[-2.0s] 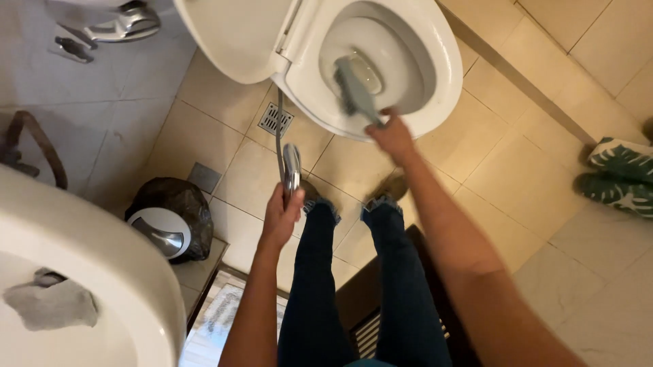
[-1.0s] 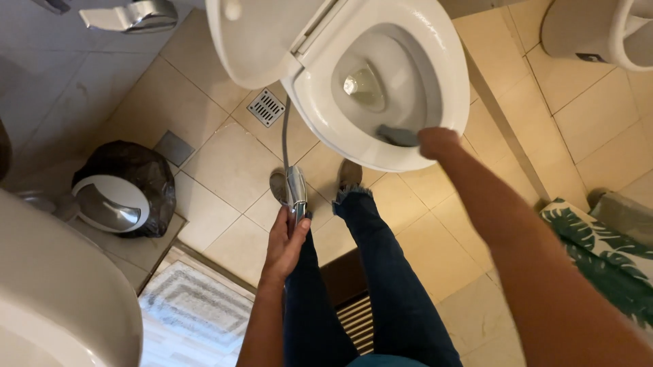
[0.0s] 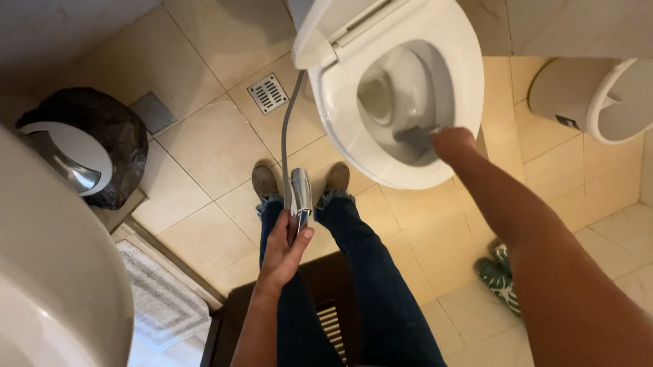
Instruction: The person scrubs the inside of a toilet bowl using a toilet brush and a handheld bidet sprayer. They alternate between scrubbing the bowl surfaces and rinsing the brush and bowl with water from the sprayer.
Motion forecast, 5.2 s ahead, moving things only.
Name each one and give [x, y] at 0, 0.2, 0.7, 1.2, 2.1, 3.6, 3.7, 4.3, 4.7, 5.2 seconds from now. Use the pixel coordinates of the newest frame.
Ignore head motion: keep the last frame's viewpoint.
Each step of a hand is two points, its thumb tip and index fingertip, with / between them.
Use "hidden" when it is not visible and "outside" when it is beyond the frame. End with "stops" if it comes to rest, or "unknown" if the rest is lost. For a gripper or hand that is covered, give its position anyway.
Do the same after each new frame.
grey scrub brush: [424, 137] [432, 66] [418, 64] [430, 83] [392, 90] [410, 179] [408, 186] [394, 202] [394, 193] [395, 167]
chrome bidet sprayer: [301, 199] [300, 199] [296, 201] [304, 205] [298, 207] [343, 132] [346, 130] [354, 128] [366, 113] [407, 112]
left hand: [310, 228]/[300, 213] [311, 227]/[299, 213] [307, 230]/[301, 223] [314, 233]/[308, 226] [308, 238]/[301, 228] [351, 150]/[328, 152] [354, 149]/[329, 150] [361, 145]/[335, 143] [371, 131]/[343, 127] [410, 127]/[380, 128]
right hand: [442, 144]/[442, 146] [446, 79]/[445, 77] [435, 69]/[435, 73] [448, 95]/[452, 99] [393, 88]/[388, 97] [398, 205]/[398, 199] [396, 210]/[395, 203] [382, 226]/[384, 218] [381, 220]/[384, 211] [382, 196]/[382, 187]

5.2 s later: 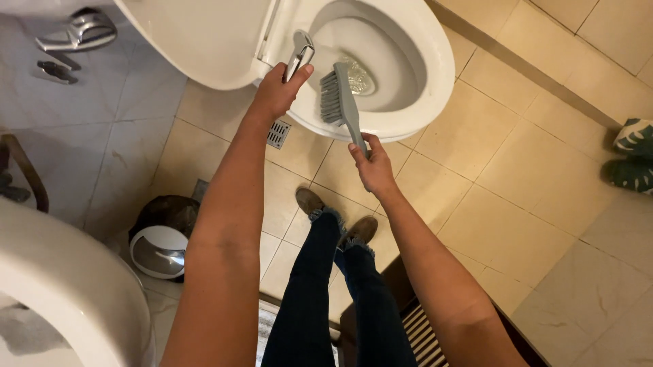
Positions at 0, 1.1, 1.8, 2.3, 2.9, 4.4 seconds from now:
grey scrub brush: [351, 112] [429, 129] [451, 167] [428, 142] [379, 121] [391, 126]
chrome bidet sprayer: [300, 56] [404, 44] [436, 135] [346, 148] [328, 153] [324, 145]
left hand: [310, 66]/[294, 85] [414, 56]/[390, 67] [445, 155]/[416, 141] [355, 165]/[335, 151] [339, 170]/[323, 158] [335, 163]/[315, 156]
right hand: [352, 144]/[357, 138] [420, 165]/[423, 159] [439, 198]/[443, 192] [417, 175]/[425, 168] [374, 152]/[385, 143] [384, 159]/[397, 147]

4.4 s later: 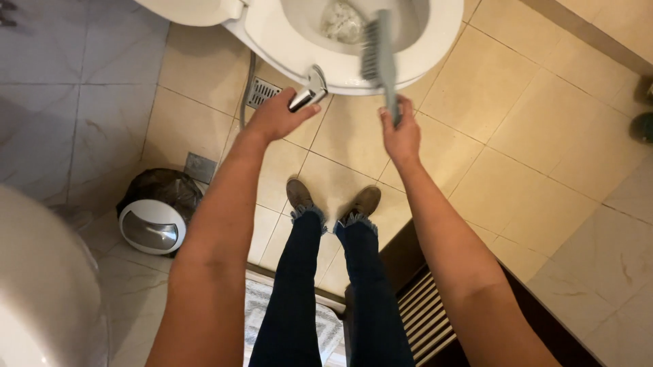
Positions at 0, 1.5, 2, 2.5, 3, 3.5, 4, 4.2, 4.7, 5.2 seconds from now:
grey scrub brush: [388, 69] [444, 51] [456, 44] [366, 52] [398, 68] [416, 56] [330, 50] [384, 35] outside outside
chrome bidet sprayer: [309, 92] [389, 90] [414, 91] [319, 100] [343, 107] [345, 88] [257, 43] [267, 53] [295, 25] [300, 20]
left hand: [321, 112]/[300, 108] [400, 107]/[375, 103] [425, 106]/[403, 98] [330, 117]/[308, 114] [353, 122]/[334, 115] [362, 101]/[342, 93] [271, 51]/[270, 60] [281, 62]/[270, 75] [313, 29]/[297, 56] [314, 21]/[303, 48]
right hand: [380, 109]/[395, 95] [433, 91]/[448, 81] [451, 81]/[465, 67] [368, 96]/[379, 81] [399, 112]/[410, 99] [410, 105]/[422, 94] [336, 87]/[348, 75] [386, 68]/[401, 56] outside outside

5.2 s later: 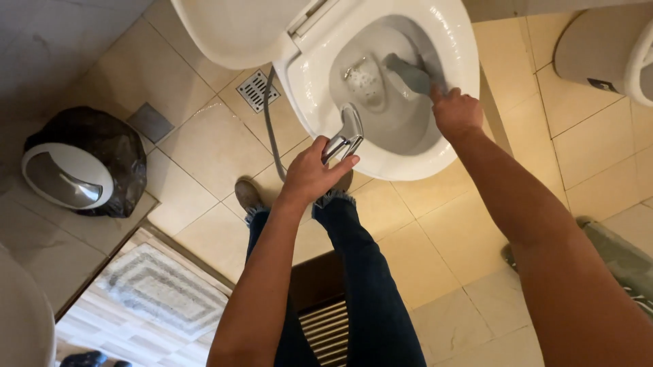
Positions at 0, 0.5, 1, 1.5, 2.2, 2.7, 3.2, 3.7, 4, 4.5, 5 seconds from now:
grey scrub brush: [420, 81] [411, 71] [405, 99] [360, 97] [370, 114] [399, 87] [401, 92] [393, 60] [400, 72] [416, 69] [416, 149]
chrome bidet sprayer: [345, 139] [345, 142] [332, 148] [322, 152] [336, 160] [340, 166] [342, 167] [335, 167] [331, 167] [334, 169] [400, 186]
left hand: [358, 159]/[333, 153] [356, 164]/[333, 156] [343, 169]/[323, 162] [335, 175]/[316, 166] [348, 182]/[327, 170] [352, 189]/[330, 181] [353, 190]/[332, 182] [345, 186]/[322, 189] [343, 186]/[322, 187] [345, 190]/[327, 183] [413, 206]/[385, 196]
right hand: [439, 107]/[441, 94] [430, 82]/[424, 81] [417, 109]/[420, 115] [362, 98]/[367, 109] [379, 127]/[387, 123] [414, 98]/[419, 100] [417, 112]/[419, 104] [422, 77]/[410, 60] [433, 82]/[413, 69] [441, 85]/[438, 82] [427, 173]/[436, 161]

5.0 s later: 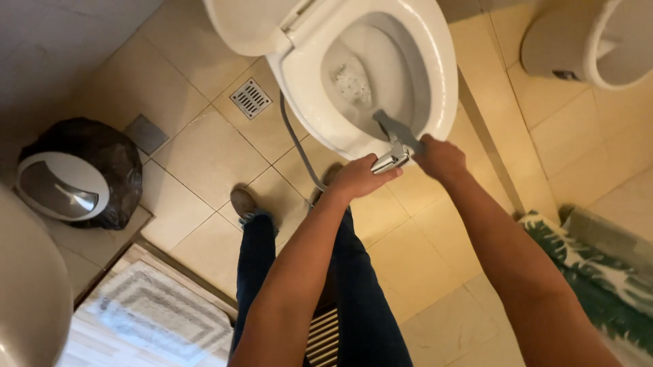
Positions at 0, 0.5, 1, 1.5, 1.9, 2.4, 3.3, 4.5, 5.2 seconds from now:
grey scrub brush: [403, 135] [383, 135] [349, 105] [341, 92] [369, 74] [425, 63] [430, 171] [353, 138] [359, 56]
chrome bidet sprayer: [391, 159] [373, 159] [313, 125] [302, 98] [348, 56] [408, 50] [421, 169] [311, 126] [323, 81]
left hand: [405, 173]/[378, 173] [388, 173]/[365, 167] [322, 138]/[301, 133] [314, 114]/[290, 107] [360, 70]/[335, 67] [422, 63]/[388, 56] [428, 187]/[403, 166] [323, 147]/[301, 123] [341, 100]/[310, 89]
right hand: [415, 155]/[422, 145] [384, 156]/[395, 152] [345, 129]/[352, 131] [333, 124]/[338, 123] [358, 114]/[369, 106] [412, 101]/[423, 95] [410, 197]/[417, 193] [344, 174]/[354, 165] [355, 97]/[369, 83]

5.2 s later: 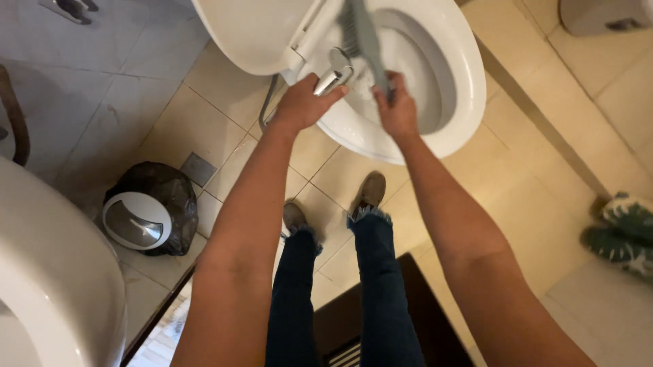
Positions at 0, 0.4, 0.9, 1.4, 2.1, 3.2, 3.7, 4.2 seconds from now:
grey scrub brush: [371, 49] [433, 37] [378, 84] [384, 111] [443, 112] [434, 150] [472, 158] [388, 135]
chrome bidet sprayer: [335, 75] [387, 66] [358, 99] [365, 118] [427, 137] [379, 177] [427, 187] [334, 135]
left hand: [353, 88]/[326, 88] [405, 78]/[373, 77] [374, 110]/[343, 109] [378, 129]/[352, 124] [444, 146]/[413, 151] [386, 195]/[364, 176] [437, 207]/[413, 186] [344, 151]/[322, 146]
right hand: [374, 89]/[386, 73] [427, 85]/[444, 72] [383, 99]/[382, 104] [395, 125]/[399, 129] [452, 135]/[458, 134] [429, 185]/[432, 180] [465, 192]/[468, 186] [388, 170]/[394, 162]

